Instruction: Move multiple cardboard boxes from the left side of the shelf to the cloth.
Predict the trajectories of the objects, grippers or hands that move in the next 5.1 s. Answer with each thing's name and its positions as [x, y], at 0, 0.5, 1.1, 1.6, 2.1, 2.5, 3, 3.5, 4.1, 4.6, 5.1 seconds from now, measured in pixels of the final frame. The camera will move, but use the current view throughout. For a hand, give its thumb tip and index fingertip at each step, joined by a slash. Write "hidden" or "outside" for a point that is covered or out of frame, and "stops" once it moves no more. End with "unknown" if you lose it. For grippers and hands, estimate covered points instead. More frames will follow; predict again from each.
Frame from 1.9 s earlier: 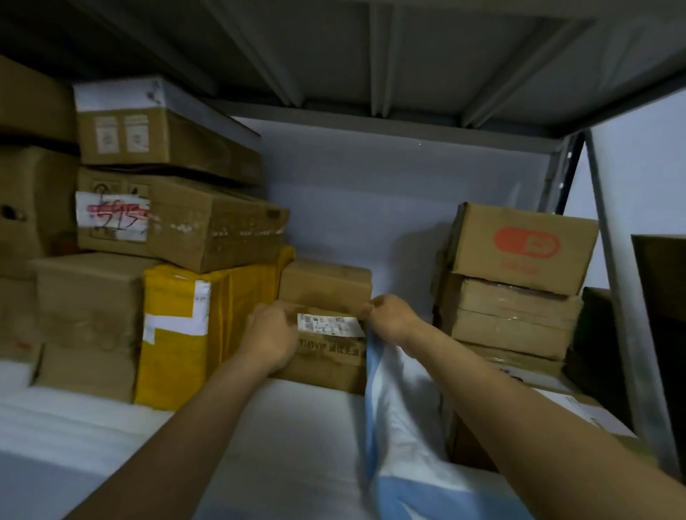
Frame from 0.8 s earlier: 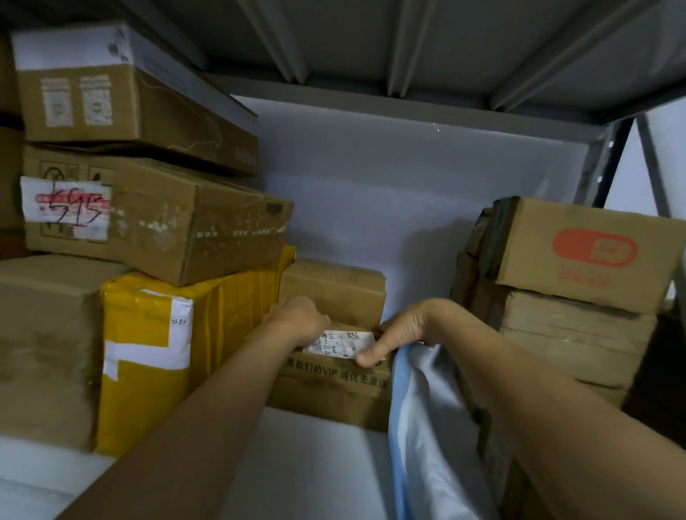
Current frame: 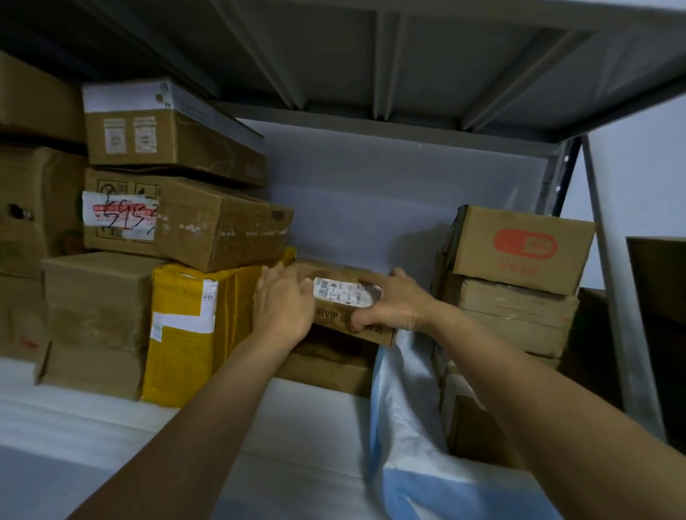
flat cardboard box with VIP print: [338, 303] [370, 304] [526, 376] [558, 403] stops
flat stained cardboard box: [327, 362] [327, 362] [327, 362] [327, 362] [327, 362] [315, 355] [319, 358] [316, 370] [316, 385] [371, 315] [521, 299]
left hand: [304, 274]/[294, 260] [312, 282]/[316, 278] [464, 346]/[457, 349] [424, 325]/[424, 351] [292, 307]/[302, 305] [304, 315]/[310, 311] [307, 323]/[300, 314] [296, 328]/[285, 323] [301, 418]/[309, 351] [346, 320]/[328, 262] [440, 312]/[446, 241]
right hand: [348, 322]/[356, 274] [414, 354]/[412, 262] [590, 406]/[578, 377] [526, 337]/[504, 324] [315, 372]/[333, 323] [344, 396]/[350, 343] [340, 387]/[342, 325] [354, 402]/[333, 323] [333, 398]/[330, 350] [446, 246]/[420, 279] [615, 315]/[602, 279]

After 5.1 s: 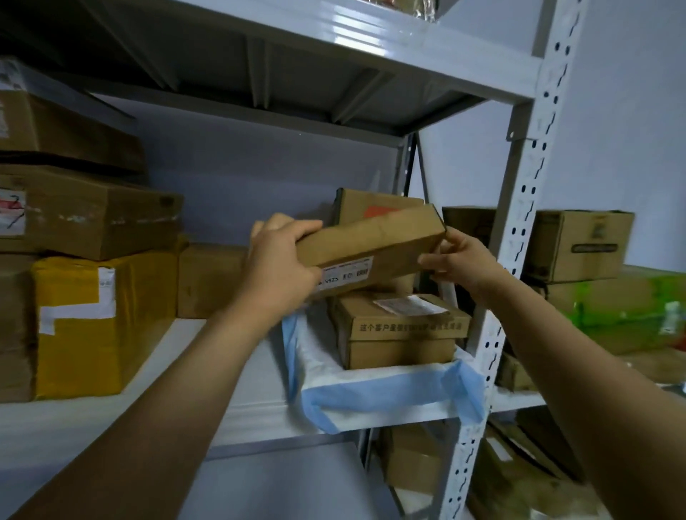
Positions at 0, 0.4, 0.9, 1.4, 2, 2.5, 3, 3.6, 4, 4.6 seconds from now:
flat stained cardboard box: [367, 252] [421, 282] [394, 291] [384, 294] stops
tall stained cardboard box: [212, 281] [212, 281] [212, 281] [212, 281] [212, 281] [232, 280] [234, 282] [251, 283] [255, 260] [242, 203]
left hand: [316, 268]/[316, 216] [375, 304]/[394, 263] [373, 313]/[346, 287] [346, 286]/[307, 271] [212, 275]/[202, 271] [211, 263]/[186, 249] [216, 256]/[180, 243] [212, 261]/[199, 247] [211, 248]/[181, 221] [167, 170]/[125, 107]
right hand: [419, 256]/[412, 235] [456, 275]/[459, 266] [444, 295]/[465, 274] [407, 266]/[416, 239] [256, 265]/[262, 252] [254, 246]/[264, 260] [269, 250]/[283, 253] [269, 247]/[287, 255] [283, 221]/[301, 223] [299, 152]/[330, 129]

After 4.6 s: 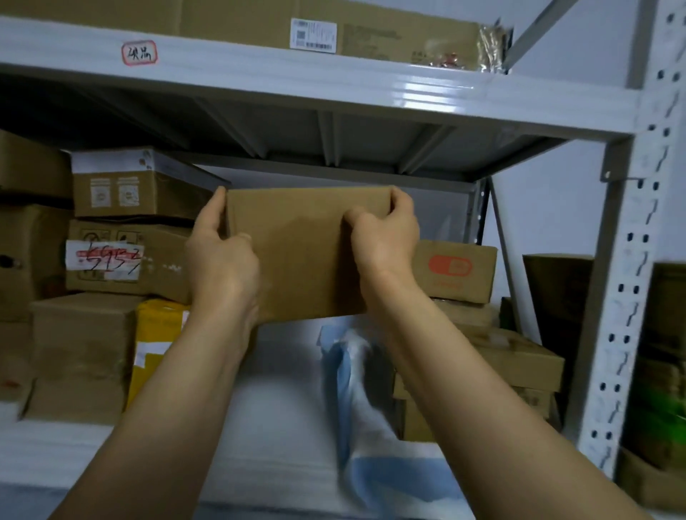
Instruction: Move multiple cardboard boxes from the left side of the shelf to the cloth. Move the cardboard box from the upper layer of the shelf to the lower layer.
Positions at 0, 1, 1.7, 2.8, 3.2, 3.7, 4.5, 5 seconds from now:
tall stained cardboard box: [308, 253] [477, 287] [472, 291] [470, 287] [461, 285] stops
narrow taped cardboard box: [169, 266] [169, 266] [169, 266] [169, 266] [169, 266] [169, 266] [216, 216] [212, 214]
left hand: [239, 229]/[213, 179] [437, 264]/[426, 233] [454, 290]/[427, 273] [436, 312]/[397, 295] [267, 293]/[269, 317] [114, 260]/[107, 246] [102, 188]/[100, 180] [107, 158]/[102, 168]
right hand: [357, 207]/[389, 183] [544, 261]/[575, 232] [550, 289]/[544, 294] [559, 316]/[576, 296] [336, 302]/[335, 293] [212, 263]/[241, 273] [244, 201]/[219, 214] [222, 191]/[207, 205]

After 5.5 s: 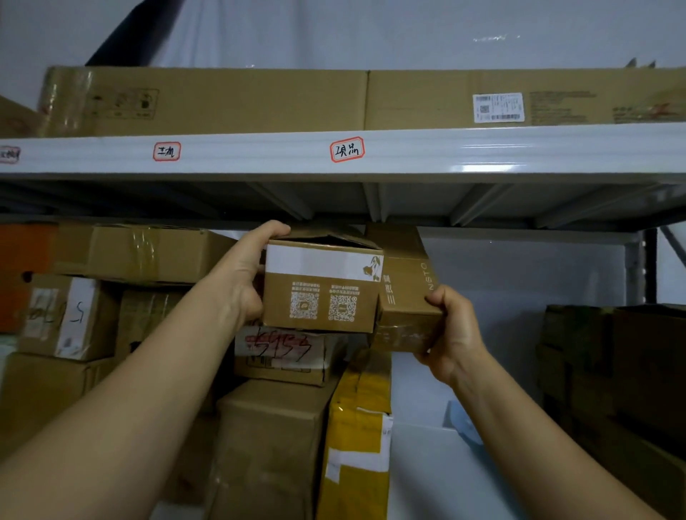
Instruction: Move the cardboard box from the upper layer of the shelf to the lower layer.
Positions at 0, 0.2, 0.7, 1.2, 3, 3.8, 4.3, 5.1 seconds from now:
narrow taped cardboard box: [405, 289] [418, 294] outside outside outside hidden hidden hidden
cardboard box with white band and QR codes: [324, 279] [328, 280] [269, 401] outside outside stops
cardboard box with 5953 label: [285, 354] [285, 354] [285, 354] [285, 354] [285, 354] [285, 354] [300, 339] [344, 285]
left hand: [299, 229]/[296, 250] [287, 258]/[296, 272] outside unknown
right hand: [421, 296]/[412, 299] [437, 316]/[426, 303] outside unknown

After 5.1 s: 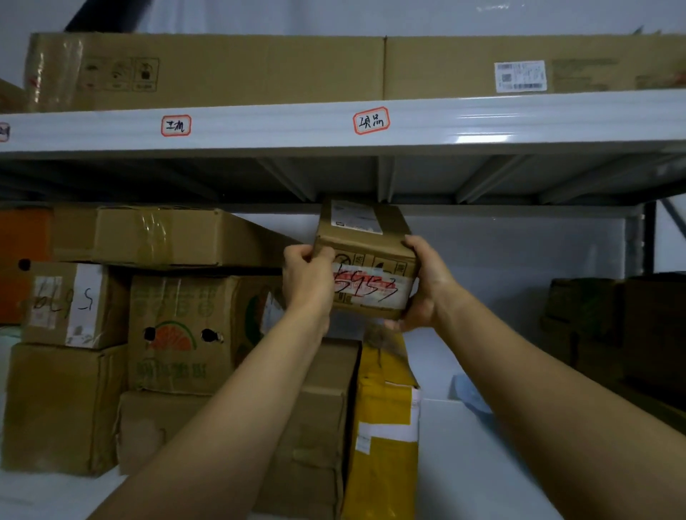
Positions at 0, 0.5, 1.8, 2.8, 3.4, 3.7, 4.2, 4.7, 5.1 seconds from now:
cardboard box with 5953 label: [364, 263] [499, 322] [515, 458] hidden hidden outside outside outside outside
yellow taped box: [384, 429] [384, 429] [425, 452] hidden outside outside outside outside outside
left hand: [327, 249]/[319, 246] [387, 321]/[372, 342] [427, 404]/[454, 434] unknown
right hand: [397, 239]/[377, 271] [525, 285]/[515, 320] [471, 405]/[522, 378] unknown

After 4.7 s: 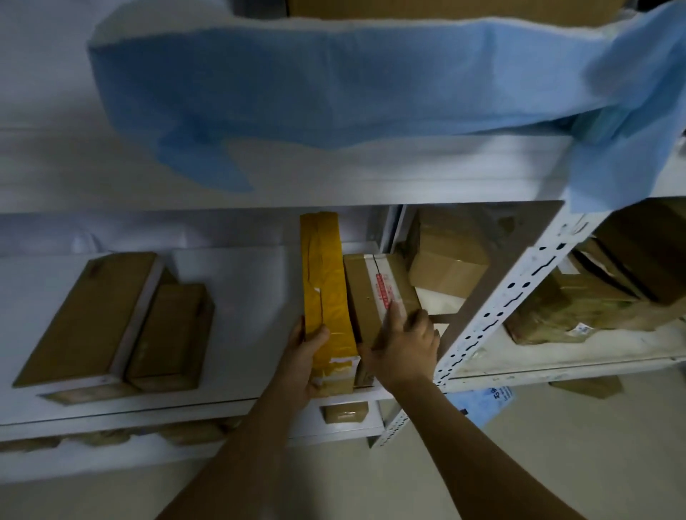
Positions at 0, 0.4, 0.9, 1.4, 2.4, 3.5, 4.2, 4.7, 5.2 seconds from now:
narrow taped cardboard box: [171, 335] [171, 335] [171, 335] [165, 334] [335, 263] [382, 284] [259, 288] stops
cardboard box with white band and QR codes: [94, 325] [94, 325] [94, 325] [103, 327] [268, 323] [265, 331] outside hidden hidden
yellow taped box: [328, 303] [344, 299] stops
left hand: [331, 325]/[321, 315] [343, 315]/[331, 299] [164, 327]/[169, 342] [93, 356]/[73, 349] [268, 351]/[243, 334] [264, 358]/[249, 352] outside unknown
right hand: [357, 340]/[399, 297] [385, 337]/[393, 315] [244, 316]/[253, 304] [171, 346]/[198, 344] [328, 290]/[381, 241] [363, 316]/[402, 288] outside outside unknown

